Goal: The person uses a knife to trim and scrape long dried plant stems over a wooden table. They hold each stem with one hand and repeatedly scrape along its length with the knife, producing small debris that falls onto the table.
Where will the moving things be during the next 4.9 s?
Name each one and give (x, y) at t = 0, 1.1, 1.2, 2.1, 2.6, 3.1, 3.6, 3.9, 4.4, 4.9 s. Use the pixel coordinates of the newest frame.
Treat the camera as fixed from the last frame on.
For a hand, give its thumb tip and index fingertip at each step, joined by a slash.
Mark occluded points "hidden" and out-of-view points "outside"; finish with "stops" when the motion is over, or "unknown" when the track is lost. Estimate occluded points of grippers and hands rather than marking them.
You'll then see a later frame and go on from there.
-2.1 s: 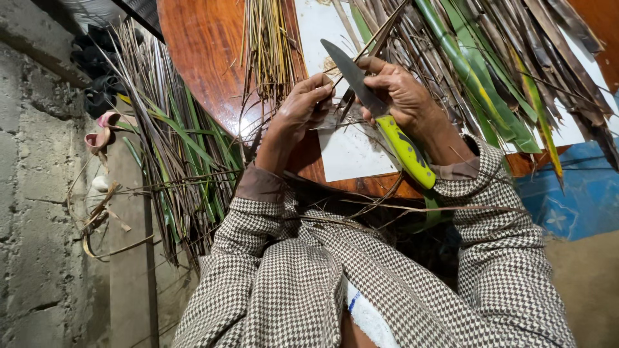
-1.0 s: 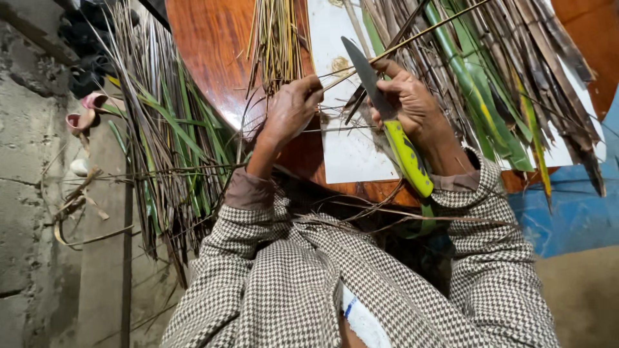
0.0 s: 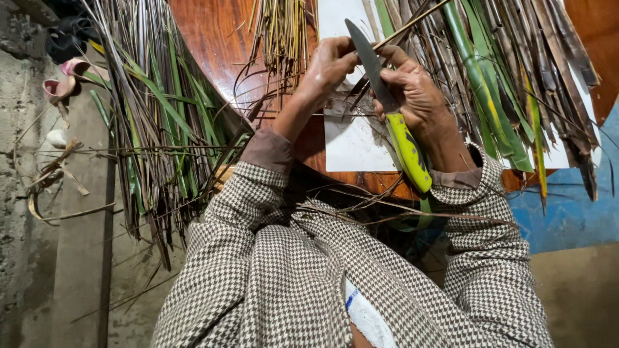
knife with yellow-green handle: (390, 106) (388, 112) (388, 112) (403, 97) (428, 89) (438, 85) (395, 107) (389, 112) (390, 112) (399, 109)
long thin dried palm stem: (383, 43) (389, 50) (388, 52) (392, 50) (394, 53) (392, 56) (387, 56) (380, 55) (379, 61) (382, 55)
left hand: (360, 55)/(368, 52) (358, 63)/(357, 70) (363, 64)/(360, 69) (358, 70)/(352, 79) (342, 80)/(335, 89) (348, 84)/(345, 84) (361, 69)/(363, 78) (365, 62)/(369, 70) (361, 73)/(366, 75) (360, 68)/(357, 78)
right hand: (379, 71)/(373, 55) (372, 82)/(387, 70) (374, 81)/(389, 67) (391, 65)/(400, 64) (422, 49)/(421, 41) (438, 41)/(436, 32) (384, 70)/(387, 65) (376, 77)/(372, 65) (375, 76)/(382, 69) (384, 71)/(380, 58)

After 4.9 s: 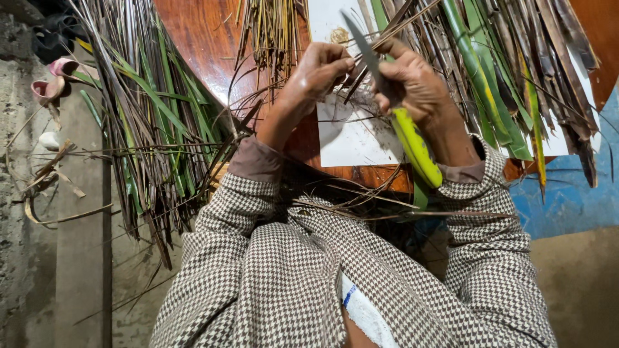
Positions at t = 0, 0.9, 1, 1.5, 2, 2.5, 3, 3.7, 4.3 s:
knife with yellow-green handle: (394, 102) (392, 104) (392, 104) (397, 101) (413, 88) (398, 102) (386, 113) (412, 89) (405, 97)
long thin dried palm stem: (375, 45) (376, 47) (376, 48) (379, 49) (378, 52) (371, 41) (367, 48) (373, 49) (356, 37)
left hand: (353, 60)/(350, 71) (351, 67)/(365, 58) (352, 69)/(364, 58) (345, 75)/(344, 81) (335, 81)/(335, 86) (330, 62)/(330, 68) (340, 58)/(347, 58) (325, 72)/(323, 77) (343, 37)/(343, 37)
right hand: (377, 62)/(373, 49) (372, 69)/(367, 57) (371, 70)/(364, 55) (380, 66)/(374, 53) (402, 48)/(396, 37) (383, 65)/(377, 43) (365, 76)/(352, 53) (406, 48)/(398, 29) (394, 55)/(389, 31)

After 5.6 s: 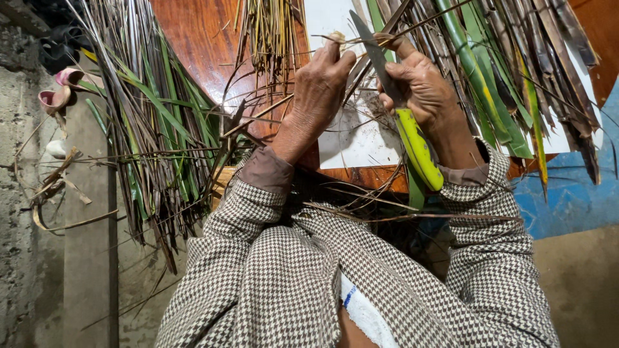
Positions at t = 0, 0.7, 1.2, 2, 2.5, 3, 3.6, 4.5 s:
knife with yellow-green handle: (399, 102) (394, 111) (388, 117) stops
long thin dried palm stem: (362, 57) (354, 41) (345, 43) (338, 40) (341, 40) (341, 42) (358, 62) (360, 66)
left hand: (343, 60)/(345, 57) (337, 55)/(335, 56) (332, 53)/(329, 51) (323, 45)/(323, 49) (329, 44)/(325, 49) (325, 46)/(325, 53) (340, 62)/(341, 59) (340, 71)/(350, 69)
right hand: (383, 65)/(374, 40) (381, 74)/(379, 67) (374, 80)/(371, 75) (372, 84)/(368, 81) (374, 84)/(371, 80) (375, 84)/(371, 82) (358, 94)/(385, 31) (370, 79)/(376, 38)

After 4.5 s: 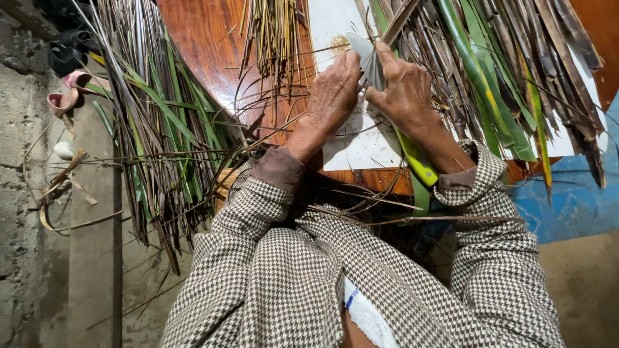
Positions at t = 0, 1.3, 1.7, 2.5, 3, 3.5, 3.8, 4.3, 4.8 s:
knife with yellow-green handle: (393, 122) (404, 111) (402, 110) (390, 118) (393, 127) (401, 114) (407, 111) (411, 110) (424, 98)
long thin dried palm stem: (364, 68) (372, 58) (370, 60) (370, 48) (347, 42) (366, 59) (367, 66) (355, 75) (349, 74)
left hand: (344, 73)/(354, 71) (344, 51)/(350, 52) (352, 62)/(347, 70) (352, 55)/(353, 56) (330, 51)/(331, 28) (346, 66)/(344, 68) (344, 78)/(341, 80) (327, 88)/(324, 93) (309, 93)/(308, 87)
right hand: (373, 80)/(379, 40) (389, 62)/(379, 47) (384, 71)/(380, 47) (377, 89)/(370, 60) (372, 96)/(359, 73) (382, 76)/(379, 57) (386, 71)/(378, 55) (389, 72)/(380, 59) (414, 60)/(407, 38)

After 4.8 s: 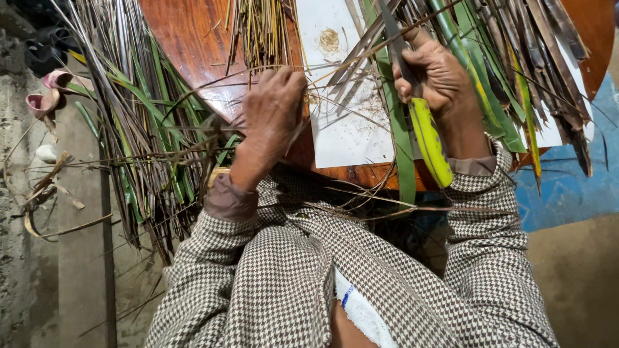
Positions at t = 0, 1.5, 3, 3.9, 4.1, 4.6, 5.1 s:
knife with yellow-green handle: (415, 94) (391, 124) (400, 120) (414, 104) (406, 109) (402, 116) (421, 99)
long thin dried palm stem: (339, 71) (351, 67) (356, 74) (323, 81) (359, 63) (363, 66) (339, 84)
left hand: (298, 92)/(298, 85) (346, 67)/(348, 68) (343, 82)/(338, 91) (309, 88)/(312, 88) (342, 74)/(346, 75) (356, 70)/(357, 71) (324, 90)/(324, 98)
right hand: (404, 56)/(396, 33) (365, 83)/(351, 64) (378, 82)/(366, 65) (397, 62)/(394, 50) (386, 68)/(380, 56) (378, 78)/(368, 62) (407, 61)/(403, 51)

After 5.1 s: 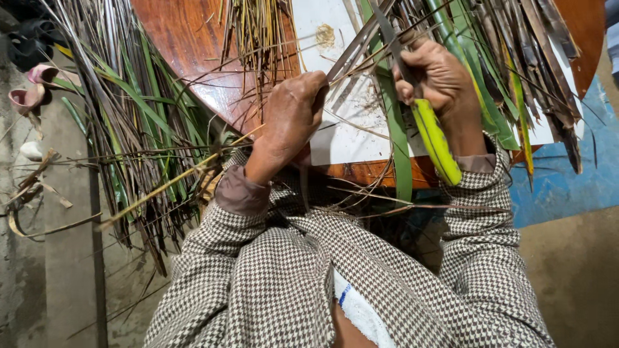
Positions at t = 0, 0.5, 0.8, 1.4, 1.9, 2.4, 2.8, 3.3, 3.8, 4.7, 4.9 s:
knife with yellow-green handle: (417, 97) (416, 98) (394, 116) (396, 117) (394, 121) (393, 120) (393, 119) (418, 104) (384, 128) (392, 121) (394, 119)
long thin dried palm stem: (335, 80) (332, 73) (357, 67) (329, 45) (339, 55) (357, 74) (328, 53) (314, 43) (330, 50) (356, 75) (356, 75)
left hand: (320, 87)/(319, 95) (322, 74)/(317, 89) (352, 59)/(350, 72) (320, 33)/(324, 45) (332, 48)/(338, 55) (351, 71)/(360, 77) (324, 45)/(328, 53) (309, 36)/(315, 42) (325, 48)/(328, 52) (356, 73)/(364, 65) (350, 75)/(348, 82)
right hand: (402, 58)/(399, 48) (400, 58)/(404, 48) (372, 75)/(371, 64) (378, 79)/(373, 59) (370, 87)/(361, 58) (371, 84)/(361, 67) (375, 84)/(372, 48) (409, 59)/(411, 40) (367, 91)/(357, 80) (373, 85)/(370, 70) (373, 84)/(368, 72)

